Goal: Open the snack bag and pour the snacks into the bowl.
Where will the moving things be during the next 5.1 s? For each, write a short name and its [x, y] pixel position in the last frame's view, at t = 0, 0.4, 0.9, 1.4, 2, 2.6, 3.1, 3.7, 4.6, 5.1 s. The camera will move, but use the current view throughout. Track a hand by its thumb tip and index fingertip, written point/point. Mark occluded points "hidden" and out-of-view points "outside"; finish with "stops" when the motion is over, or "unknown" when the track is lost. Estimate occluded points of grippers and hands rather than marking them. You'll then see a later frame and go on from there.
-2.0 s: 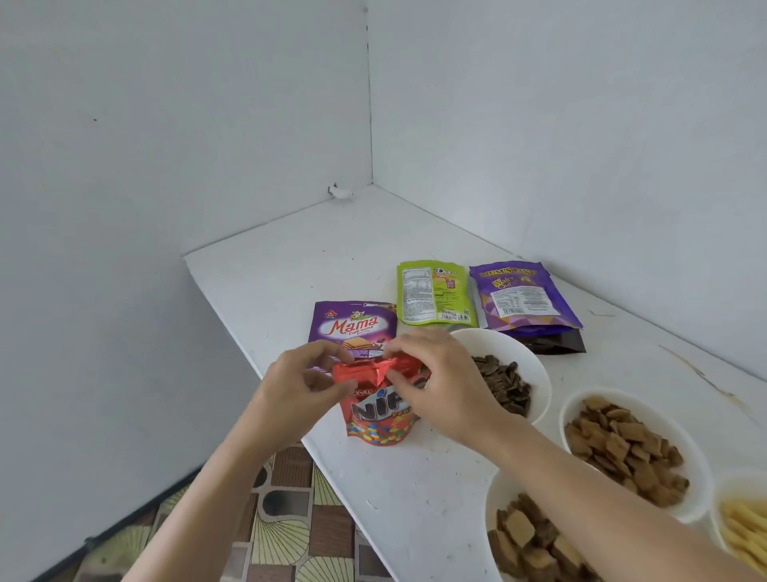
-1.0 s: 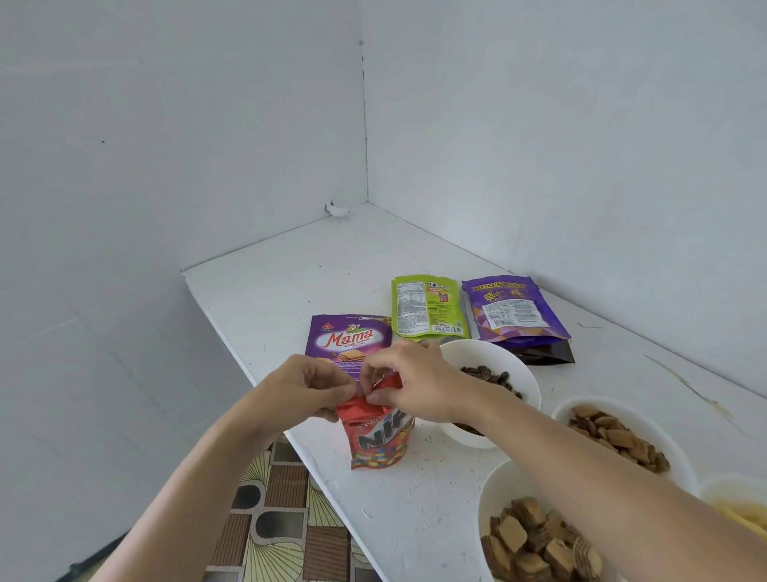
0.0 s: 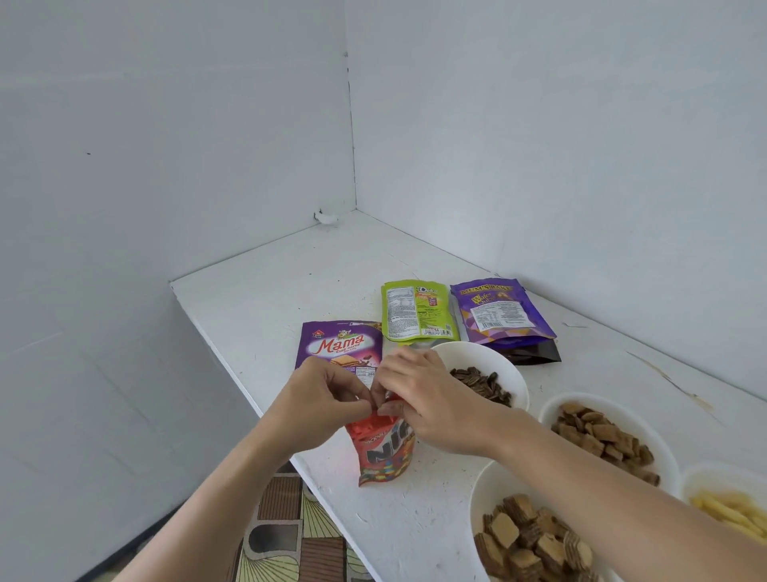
red Nips candy bag: [382, 443] [388, 441] [392, 444] [387, 457] [400, 463] [404, 449] [475, 370] [761, 406] outside outside
left hand: [361, 408]/[370, 412] [365, 415]/[386, 405] [385, 405]/[395, 400] [380, 404]/[402, 406] [375, 413]/[394, 425] [391, 400]/[383, 409] [487, 316]/[503, 267] [678, 404]/[696, 367] outside outside
right hand: [382, 399]/[383, 403] [387, 407]/[386, 397] [401, 395]/[403, 394] [402, 422]/[397, 416] [404, 449]/[405, 438] [427, 421]/[427, 415] [504, 305]/[494, 303] outside outside outside

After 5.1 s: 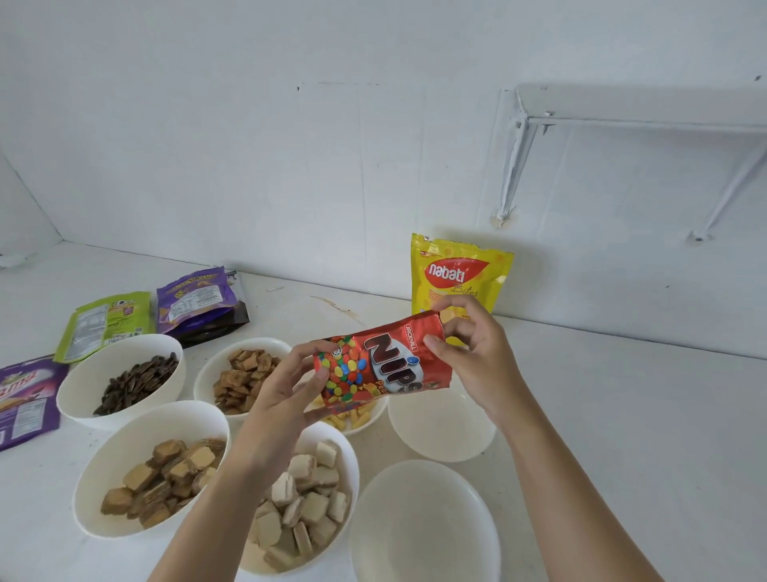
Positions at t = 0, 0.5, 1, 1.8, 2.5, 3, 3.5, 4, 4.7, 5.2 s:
red Nips candy bag: [382, 362] [377, 358] [377, 376] [390, 368] [406, 317] [426, 316] [445, 341] [441, 348] [419, 395] [291, 386]
left hand: [324, 370]/[336, 351] [322, 344]/[338, 329] [330, 353]/[347, 340] [352, 336]/[365, 325] [372, 279]/[391, 268] [412, 270]/[425, 258] [440, 318]/[449, 286] [424, 319]/[423, 315] [402, 339]/[402, 332] [253, 339]/[256, 354]
right hand: [427, 333]/[435, 312] [426, 346]/[429, 341] [424, 370]/[429, 363] [435, 372]/[441, 368] [445, 335]/[456, 326] [455, 340]/[466, 336] [461, 368]/[474, 364] [463, 368]/[474, 370] [438, 333]/[449, 328] [317, 312]/[335, 293]

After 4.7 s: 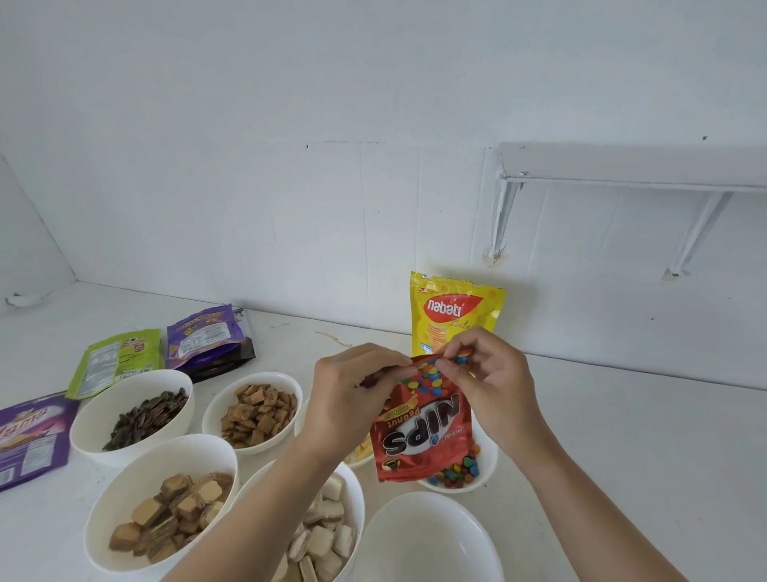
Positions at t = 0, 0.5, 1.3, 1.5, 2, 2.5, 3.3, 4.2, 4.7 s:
red Nips candy bag: [422, 420] [329, 407] outside outside outside outside stops
yellow Nabati wafer bag: [453, 319] [453, 319] [453, 319] [453, 319] [453, 319] [453, 319] [453, 319] [449, 307] [324, 281]
left hand: [405, 369]/[405, 363] [270, 369]/[272, 384] outside outside outside outside [368, 318]/[368, 315] [418, 294]/[426, 282] [285, 241]/[289, 236]
right hand: [438, 363]/[447, 359] [329, 344]/[345, 327] [13, 372]/[11, 354] [2, 402]/outside outside [40, 312]/[32, 310] [453, 314]/[452, 312] [483, 308]/[478, 294] [377, 262]/[373, 242]

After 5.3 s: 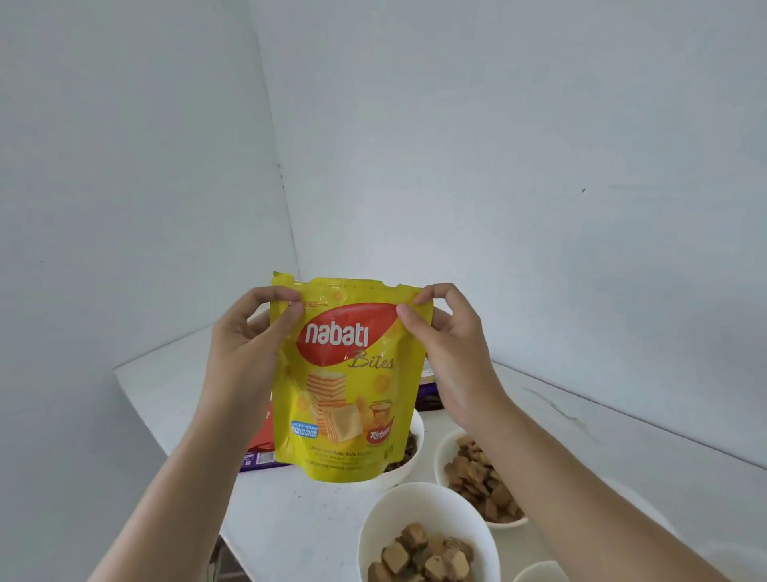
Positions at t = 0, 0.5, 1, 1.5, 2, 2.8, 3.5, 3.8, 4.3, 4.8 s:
yellow Nabati wafer bag: [349, 377] [290, 453] [296, 460] [296, 474] [293, 494] [299, 484] [303, 488] [303, 494] stops
left hand: [299, 302]/[300, 300] [224, 395]/[228, 385] [235, 405]/[235, 392] [235, 402]/[239, 411] [238, 425]/[253, 427] [255, 413]/[265, 421] [250, 426]/[261, 425] [249, 433]/[266, 429] [264, 427]/[265, 437] [276, 428]/[291, 424]
right hand: [402, 307]/[416, 307] [297, 381]/[307, 375] [273, 399]/[276, 382] [253, 418]/[243, 400] [252, 431]/[239, 412] [255, 433]/[262, 410] [265, 427]/[255, 420] [263, 434]/[267, 425] [267, 439]/[274, 433] [261, 441]/[297, 421]

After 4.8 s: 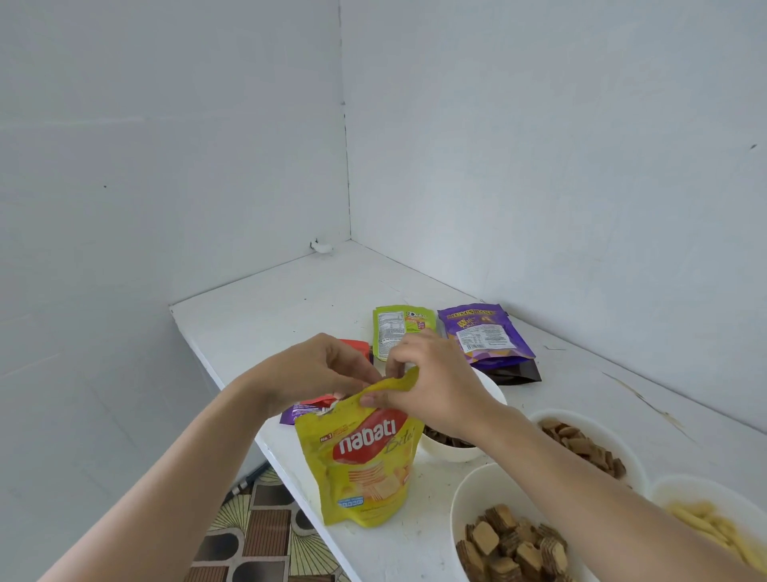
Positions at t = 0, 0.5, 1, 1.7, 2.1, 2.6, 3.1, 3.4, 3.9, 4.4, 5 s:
yellow Nabati wafer bag: [363, 454] [379, 454] [377, 455] [380, 452] [382, 455] [373, 426] [420, 401] [507, 337] [745, 392] outside outside
left hand: [371, 389]/[386, 387] [349, 372]/[368, 380] [382, 370]/[395, 373] [340, 382]/[370, 392] [345, 407]/[349, 407] [358, 351]/[357, 362] [423, 368]/[422, 299] [445, 341]/[468, 326] [597, 424]/[582, 372] outside outside
right hand: [357, 402]/[393, 384] [401, 400]/[413, 394] [386, 395]/[406, 383] [414, 409]/[411, 388] [409, 430]/[410, 414] [403, 435]/[421, 400] [440, 331]/[454, 330] [532, 282]/[533, 277] outside outside outside

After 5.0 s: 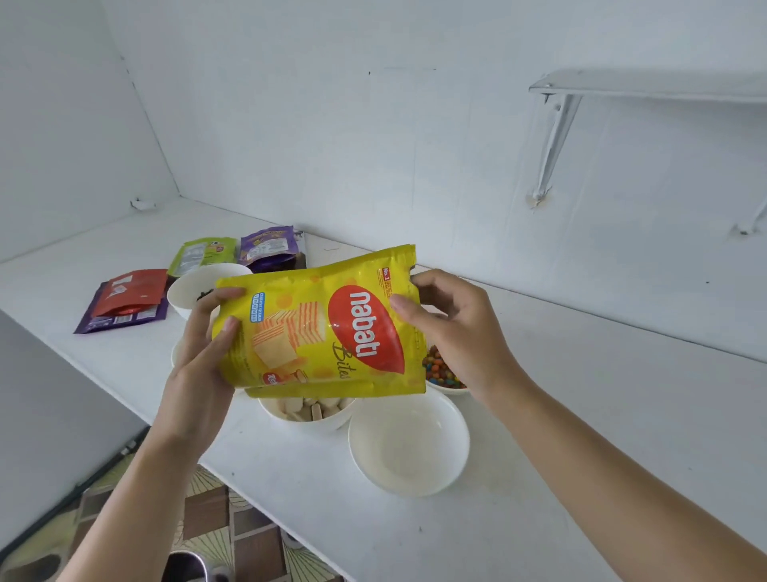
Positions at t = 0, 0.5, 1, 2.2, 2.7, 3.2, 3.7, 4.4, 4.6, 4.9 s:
yellow Nabati wafer bag: [324, 326] [314, 352] [316, 347] [347, 331] [360, 354] [363, 352] [365, 341] [359, 362] [353, 338] [362, 357]
left hand: [234, 317]/[243, 292] [219, 333]/[231, 306] [226, 314]/[243, 287] [291, 279]/[308, 258] [322, 308]/[337, 285] [326, 302]/[338, 284] [331, 291]/[340, 268] [324, 314]/[335, 294] [313, 289]/[323, 270] [334, 314]/[344, 294]
right hand: [396, 298]/[400, 298] [393, 332]/[409, 295] [397, 339]/[414, 308] [415, 365]/[442, 338] [419, 387]/[444, 360] [420, 389]/[445, 361] [422, 384]/[451, 358] [416, 403]/[443, 374] [417, 389]/[445, 358] [418, 400]/[445, 372]

